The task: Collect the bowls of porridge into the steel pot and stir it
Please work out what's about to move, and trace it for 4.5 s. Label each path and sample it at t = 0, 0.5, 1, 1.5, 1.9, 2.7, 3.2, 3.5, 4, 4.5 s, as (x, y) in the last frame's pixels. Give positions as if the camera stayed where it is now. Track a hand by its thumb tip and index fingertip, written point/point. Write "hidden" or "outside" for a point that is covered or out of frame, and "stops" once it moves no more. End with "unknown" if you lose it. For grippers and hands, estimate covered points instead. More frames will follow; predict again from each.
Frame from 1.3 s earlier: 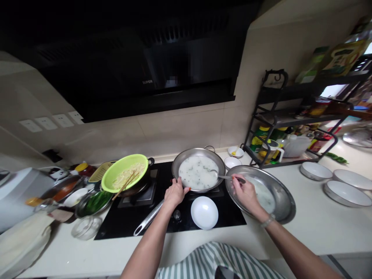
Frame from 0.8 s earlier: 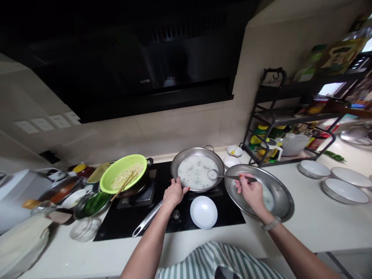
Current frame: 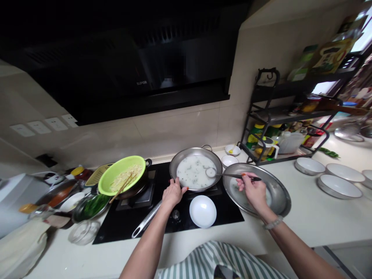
long metal ladle with black handle: (231, 175) (235, 174) (265, 184) (273, 190) (243, 174) (226, 176) (228, 176) stops
right hand: (242, 172)/(243, 174) (248, 171)/(249, 174) (277, 186)/(277, 185) (282, 197)/(282, 195) (258, 176)/(257, 175) (236, 172)/(236, 174) (239, 172)/(240, 175) (239, 173)/(241, 174) (239, 173)/(241, 175) (242, 174)/(245, 174)

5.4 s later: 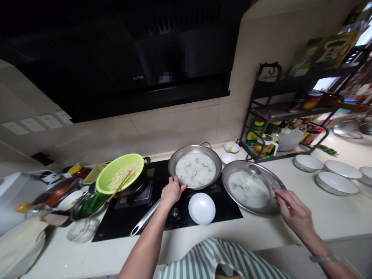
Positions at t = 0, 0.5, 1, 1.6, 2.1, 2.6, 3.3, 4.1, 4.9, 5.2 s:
long metal ladle with black handle: (267, 184) (266, 177) (223, 171) (228, 173) (228, 173) (228, 174) (259, 171) (272, 186) (223, 174) (228, 173)
right hand: (276, 198)/(273, 193) (281, 179)/(283, 180) (228, 175)/(226, 173) (238, 169)/(239, 172) (239, 170)/(240, 172) (239, 170)/(240, 172) (273, 172)/(274, 172) (286, 190)/(288, 190) (232, 170)/(232, 171) (238, 169)/(238, 171)

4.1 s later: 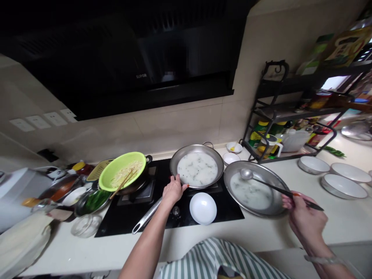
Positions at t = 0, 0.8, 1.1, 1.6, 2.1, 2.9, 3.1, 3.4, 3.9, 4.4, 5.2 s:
long metal ladle with black handle: (275, 188) (225, 174) (230, 174) (231, 174) (231, 174) (234, 173) (252, 171) (268, 185) (275, 185) (227, 174) (228, 174)
right hand: (290, 192)/(292, 192) (234, 170)/(234, 172) (240, 170)/(240, 172) (241, 171)/(242, 173) (241, 171)/(243, 173) (246, 170)/(248, 172) (267, 172)/(268, 171) (281, 188)/(280, 187) (293, 189)/(294, 190) (234, 176)/(233, 174) (238, 171)/(239, 173)

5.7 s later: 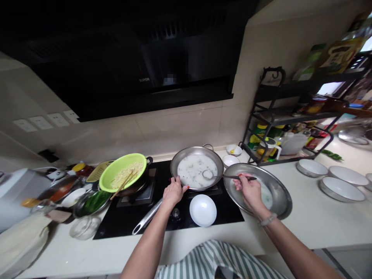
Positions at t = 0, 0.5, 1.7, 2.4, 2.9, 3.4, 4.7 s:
long metal ladle with black handle: (228, 177) (227, 178) (250, 171) (270, 190) (236, 176) (225, 178) (228, 177)
right hand: (237, 173)/(240, 175) (238, 174)/(240, 176) (264, 172)/(266, 171) (279, 206)/(277, 200) (248, 177)/(247, 176) (234, 174)/(235, 176) (238, 174)/(239, 175)

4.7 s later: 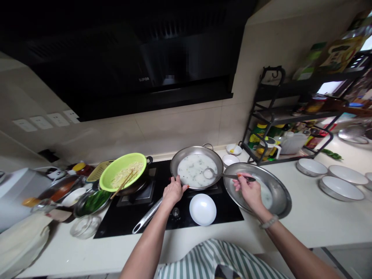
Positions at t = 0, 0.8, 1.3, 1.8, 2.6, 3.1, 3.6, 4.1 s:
long metal ladle with black handle: (228, 176) (243, 173) (271, 192) (272, 185) (217, 175) (225, 175) (228, 174) (229, 175)
right hand: (237, 173)/(238, 175) (256, 175)/(258, 174) (282, 197)/(282, 194) (289, 188)/(291, 189) (224, 175)/(222, 174) (235, 172)/(237, 173) (238, 172)/(240, 173) (240, 172)/(242, 174)

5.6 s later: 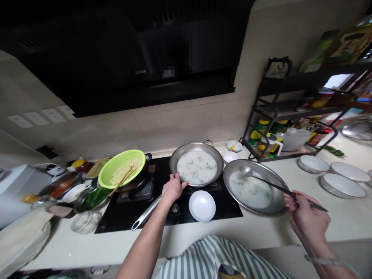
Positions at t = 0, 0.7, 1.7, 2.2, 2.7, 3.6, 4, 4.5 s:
long metal ladle with black handle: (276, 185) (216, 169) (225, 173) (226, 175) (268, 184) (298, 212) (265, 186) (202, 179)
left hand: (186, 182)/(179, 174) (186, 182)/(179, 175) (186, 182)/(179, 174) (186, 182)/(179, 174) (185, 182)/(178, 172) (271, 218)/(272, 224) (272, 196)/(279, 200) (203, 185)/(206, 186)
right hand: (291, 190)/(292, 192) (223, 171)/(220, 169) (235, 170)/(237, 172) (236, 171)/(239, 173) (283, 186)/(285, 186) (317, 220)/(318, 222) (273, 221)/(274, 209) (296, 214)/(294, 209)

